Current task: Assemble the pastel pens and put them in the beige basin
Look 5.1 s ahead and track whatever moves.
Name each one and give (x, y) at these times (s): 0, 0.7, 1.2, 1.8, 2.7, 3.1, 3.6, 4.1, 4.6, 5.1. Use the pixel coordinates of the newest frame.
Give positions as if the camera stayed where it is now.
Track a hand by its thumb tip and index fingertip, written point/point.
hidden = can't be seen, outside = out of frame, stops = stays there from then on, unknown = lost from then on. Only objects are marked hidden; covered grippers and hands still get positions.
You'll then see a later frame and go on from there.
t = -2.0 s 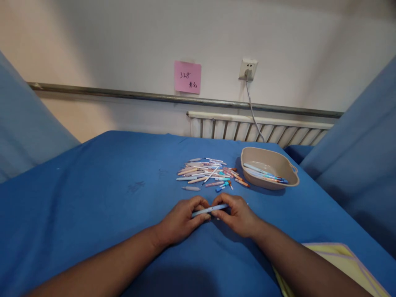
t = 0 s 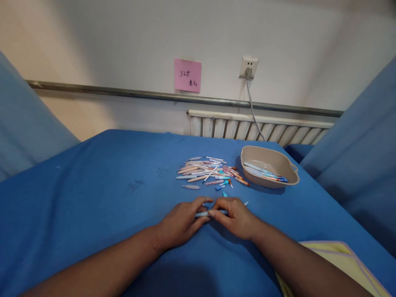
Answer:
blue pen: (207, 214) (209, 210) (207, 191) (213, 193) (213, 196) (213, 197) (215, 199) (215, 195) (215, 196) (217, 174)
left hand: (209, 219)/(214, 203) (208, 215)/(213, 199) (205, 197)/(205, 192) (207, 202)/(208, 200) (208, 204)/(210, 203) (208, 206)/(210, 206) (209, 208)/(212, 207) (209, 204)/(211, 204) (209, 206)/(211, 205) (218, 183)/(216, 186)
right hand: (210, 215)/(215, 218) (219, 196)/(214, 203) (224, 196)/(218, 190) (230, 181)/(228, 180) (225, 186)/(227, 184) (224, 187)/(228, 191) (217, 194)/(224, 201) (227, 185)/(224, 185) (222, 188)/(224, 190) (227, 182)/(219, 192)

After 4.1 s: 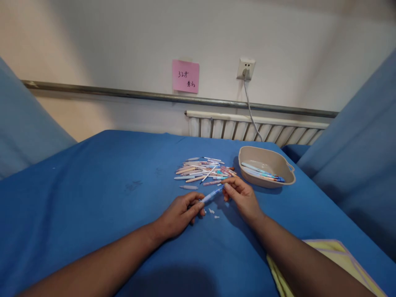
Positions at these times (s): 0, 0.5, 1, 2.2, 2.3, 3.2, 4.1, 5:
blue pen: (212, 195) (212, 196) (215, 174) (261, 165) (263, 166) hidden hidden hidden
pale pink pen body: (189, 187) (189, 187) (189, 187) (189, 187) (189, 187) (189, 187) hidden (203, 193)
pink upper pen barrel: (211, 183) (211, 183) (211, 183) (211, 183) (211, 183) (211, 183) (211, 185) (215, 196)
left hand: (206, 204)/(209, 204) (207, 206)/(208, 205) (215, 183)/(214, 186) (256, 165)/(255, 164) (255, 167)/(256, 166) (196, 167)/(195, 167) (204, 190)/(207, 188) (202, 196)/(207, 195)
right hand: (225, 185)/(222, 185) (220, 188)/(222, 190) (224, 183)/(217, 192) (215, 189)/(211, 191) (215, 189)/(211, 192) (229, 174)/(226, 182) (222, 189)/(216, 182) (218, 194)/(218, 196)

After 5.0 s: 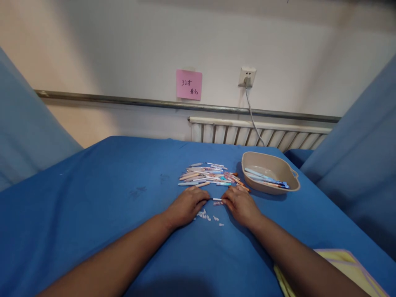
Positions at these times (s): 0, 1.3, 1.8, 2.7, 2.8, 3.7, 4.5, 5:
pale pink pen body: (207, 199) (203, 196) (210, 206) (204, 189) (204, 189) (205, 190) (207, 195) (210, 199)
pink upper pen barrel: (219, 203) (219, 203) (219, 203) (219, 203) (222, 201) (229, 184) (228, 190) (226, 197)
white ink refill: (217, 200) (221, 197) (217, 191) (209, 181) (209, 182) (212, 183) (217, 191) (218, 198)
left hand: (207, 202)/(212, 201) (204, 197)/(205, 195) (215, 209)/(217, 208) (208, 192)/(210, 188) (209, 192)/(210, 187) (209, 192)/(211, 188) (209, 197)/(214, 193) (213, 201)/(219, 198)
right hand: (223, 200)/(222, 202) (225, 197)/(223, 200) (221, 203)/(216, 196) (231, 191)/(230, 188) (229, 200)/(225, 194) (234, 187)/(230, 189) (233, 189)/(230, 190) (227, 198)/(224, 198)

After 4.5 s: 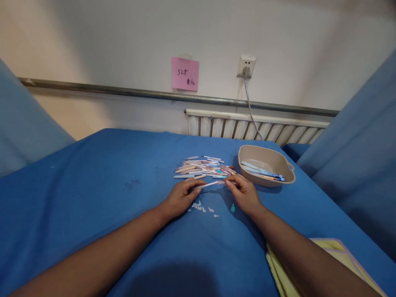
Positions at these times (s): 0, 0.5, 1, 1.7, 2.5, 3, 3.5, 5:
pale pink pen body: (201, 187) (205, 192) (206, 193) (207, 195) (207, 194) (207, 195) (209, 188) hidden
pink upper pen barrel: (223, 182) (220, 190) (218, 193) (216, 195) (216, 195) (218, 195) (222, 186) hidden
left hand: (203, 190)/(208, 185) (207, 194)/(213, 191) (207, 195)/(214, 194) (208, 196)/(215, 195) (207, 196)/(214, 196) (207, 196)/(213, 196) (204, 189)/(208, 189) (202, 189)/(206, 184)
right hand: (228, 182)/(224, 183) (221, 190)/(218, 191) (219, 196)/(217, 195) (218, 198)/(218, 195) (218, 197)/(218, 197) (219, 196)/(218, 197) (240, 171)/(227, 181) (256, 159)/(258, 155)

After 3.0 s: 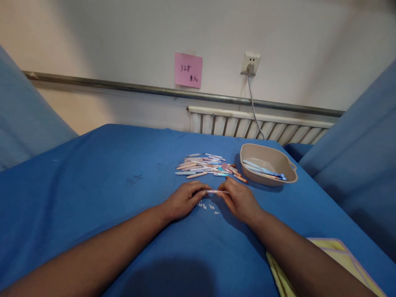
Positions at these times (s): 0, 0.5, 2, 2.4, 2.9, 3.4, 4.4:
pink upper pen barrel: (218, 191) (223, 183) hidden hidden hidden hidden hidden
blue and teal upper pen barrel: (221, 174) (221, 174) (221, 174) (221, 174) (221, 174) (221, 174) (216, 187)
peach pen barrel: (197, 175) (197, 175) (197, 175) (197, 175) (197, 175) (198, 174) (197, 183)
left hand: (208, 193)/(214, 193) (205, 185)/(209, 186) (203, 186)/(207, 181) (202, 186)/(207, 181) (180, 170)/(185, 166) (193, 178)/(197, 175) (189, 190)/(193, 185)
right hand: (220, 193)/(219, 194) (241, 169)/(228, 178) (258, 158)/(260, 154) (250, 152)/(247, 152) (229, 189)/(226, 185) (227, 184)/(224, 176) (216, 183)/(218, 184)

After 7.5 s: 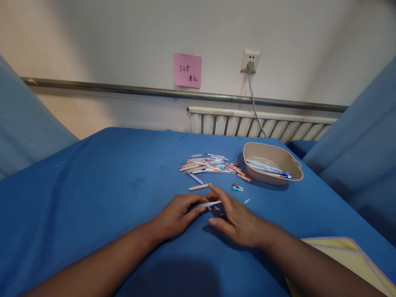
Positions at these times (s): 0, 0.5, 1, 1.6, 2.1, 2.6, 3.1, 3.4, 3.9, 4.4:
light blue pen body: (202, 205) (192, 197) (191, 199) (201, 195) (202, 198) (202, 195) (202, 195) (202, 198) (199, 207) (199, 209)
white ink refill: (214, 203) (201, 176) (198, 174) (213, 187) (215, 191) (214, 187) (215, 188) (216, 193) hidden hidden
blue and teal upper pen barrel: (220, 200) (219, 200) (222, 195) (232, 180) (230, 183) (231, 187) (231, 185) (232, 188) (221, 202) (220, 208)
left hand: (207, 208)/(214, 207) (198, 189)/(201, 191) (197, 188)/(199, 189) (203, 200)/(202, 201) (203, 202)/(204, 205) (203, 199)/(203, 202) (203, 200)/(204, 203) (203, 202)/(206, 204) (207, 210)/(210, 210) (208, 213)/(210, 212)
right hand: (213, 221)/(210, 187) (222, 198)/(219, 189) (226, 200)/(220, 190) (235, 178)/(234, 174) (230, 182)/(231, 178) (232, 181)/(231, 171) (229, 184)/(227, 185) (225, 189)/(223, 188) (219, 206)/(216, 206) (213, 213)/(213, 207)

